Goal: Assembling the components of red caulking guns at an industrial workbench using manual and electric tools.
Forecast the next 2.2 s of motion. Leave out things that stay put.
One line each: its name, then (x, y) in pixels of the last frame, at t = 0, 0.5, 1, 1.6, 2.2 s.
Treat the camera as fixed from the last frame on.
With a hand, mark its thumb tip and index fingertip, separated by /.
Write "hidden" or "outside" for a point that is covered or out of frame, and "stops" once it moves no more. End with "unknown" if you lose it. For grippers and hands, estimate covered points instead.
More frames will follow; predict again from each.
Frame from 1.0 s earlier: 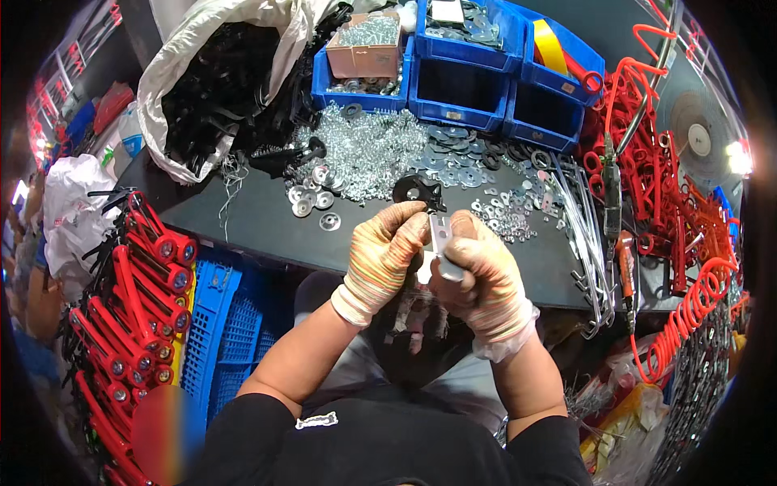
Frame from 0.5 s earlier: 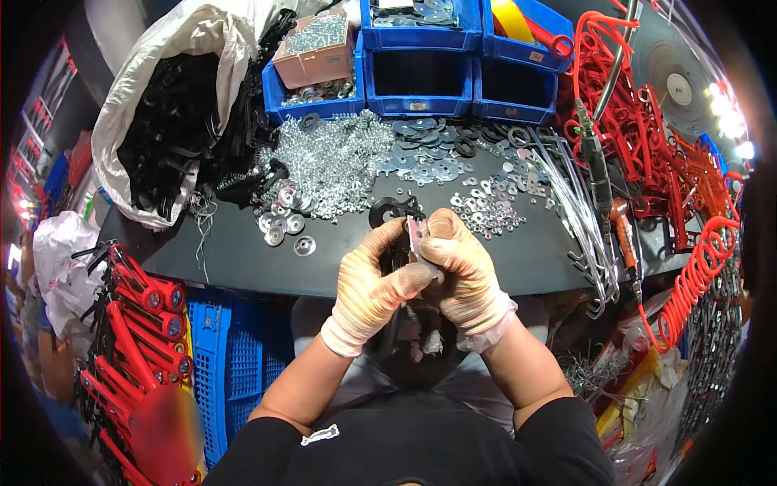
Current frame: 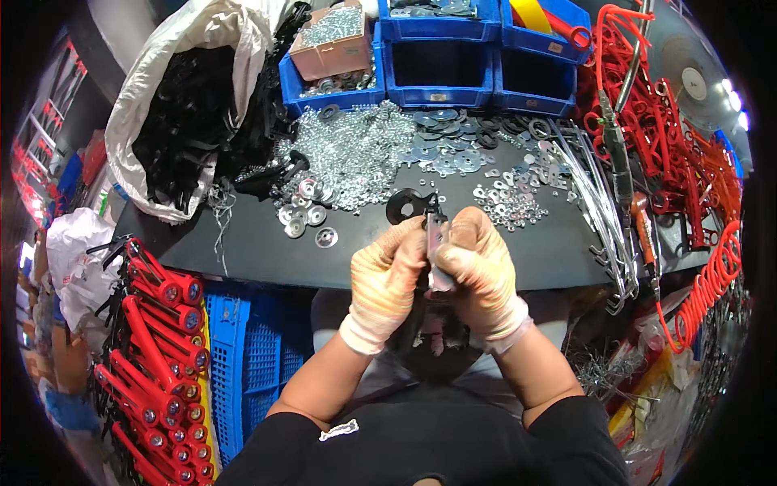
black caulking gun handle with metal trigger: (427, 238) (405, 215) (425, 205) (467, 166) (444, 359)
hooked steel plunger rod: hidden (582, 182) (507, 209) (546, 202) (484, 190)
left hand: (429, 241)/(428, 219) (418, 253)/(419, 219) (440, 235)/(434, 188) (507, 248)/(404, 125) (433, 350)/(464, 329)
right hand: (445, 249)/(463, 251) (588, 204)/(595, 191) (547, 231)/(529, 213) (548, 226)/(545, 201) (595, 208)/(592, 192)

